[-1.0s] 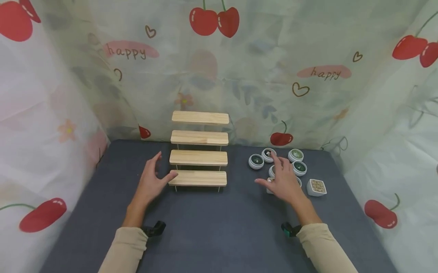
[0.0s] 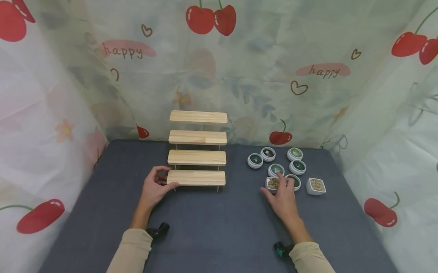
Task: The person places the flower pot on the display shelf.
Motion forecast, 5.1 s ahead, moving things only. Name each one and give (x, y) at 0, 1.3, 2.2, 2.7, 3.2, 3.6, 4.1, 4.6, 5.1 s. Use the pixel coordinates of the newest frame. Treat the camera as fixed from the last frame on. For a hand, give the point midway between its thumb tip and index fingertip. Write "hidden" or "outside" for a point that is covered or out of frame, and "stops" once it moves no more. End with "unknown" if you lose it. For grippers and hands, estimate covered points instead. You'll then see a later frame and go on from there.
square white pot with brown pebbles: (272, 185) (240, 175) (200, 170) (182, 174) stops
right hand: (268, 179) (238, 173) (200, 170) (185, 172) (182, 171) (184, 170) (198, 168) (228, 161) (246, 157)

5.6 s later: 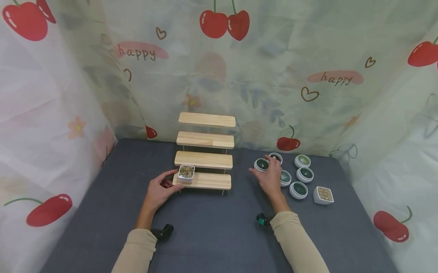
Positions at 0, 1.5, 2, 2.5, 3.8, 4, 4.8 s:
round white pot with dark green top: (261, 165) (258, 161) (252, 155) (236, 156) (215, 175) stops
right hand: (256, 161) (255, 158) (248, 152) (233, 154) (213, 173) stops

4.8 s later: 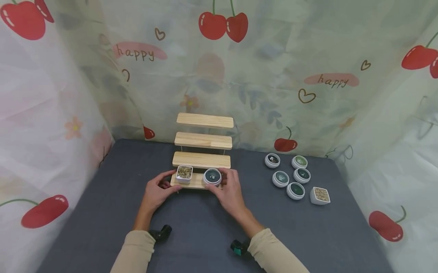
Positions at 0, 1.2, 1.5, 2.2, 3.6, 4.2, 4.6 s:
round white pot with teal top: (281, 179) (281, 179) (281, 179) (281, 179) (270, 168) (244, 157) (226, 156)
right hand: (213, 175) (267, 166) (276, 169) (278, 174) (268, 166) (244, 157) (227, 156)

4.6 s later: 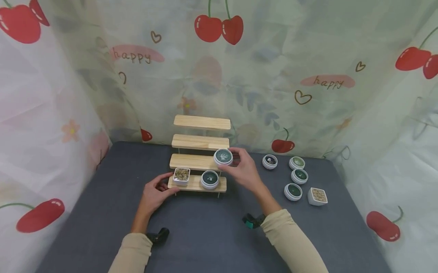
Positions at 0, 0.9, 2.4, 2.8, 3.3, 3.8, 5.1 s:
round white pot with teal top: (223, 158) (189, 156) (184, 156) stops
right hand: (224, 157) (189, 155) (187, 155) (199, 153) (225, 156) (258, 163) (285, 180)

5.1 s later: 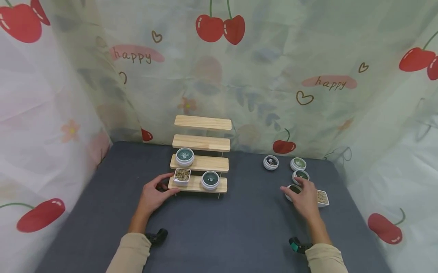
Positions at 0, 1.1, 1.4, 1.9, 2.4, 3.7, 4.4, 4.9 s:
round white pot with dark green top: (293, 192) (289, 185) (279, 176) (254, 164) (231, 159) (210, 158) stops
right hand: (286, 181) (284, 180) (275, 171) (250, 161) (229, 156) (210, 157) (220, 157) (253, 161)

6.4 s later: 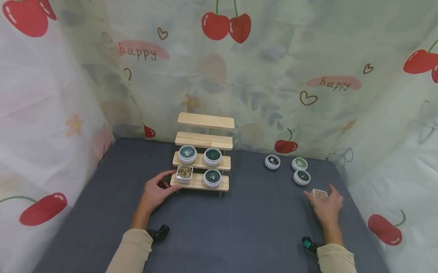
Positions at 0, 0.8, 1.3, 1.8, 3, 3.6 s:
square white pot with tan pebbles: (320, 196) (319, 192) (302, 170) (254, 154) (192, 136) (190, 132)
right hand: (315, 187) (312, 184) (295, 164) (250, 150) (195, 134) (193, 132)

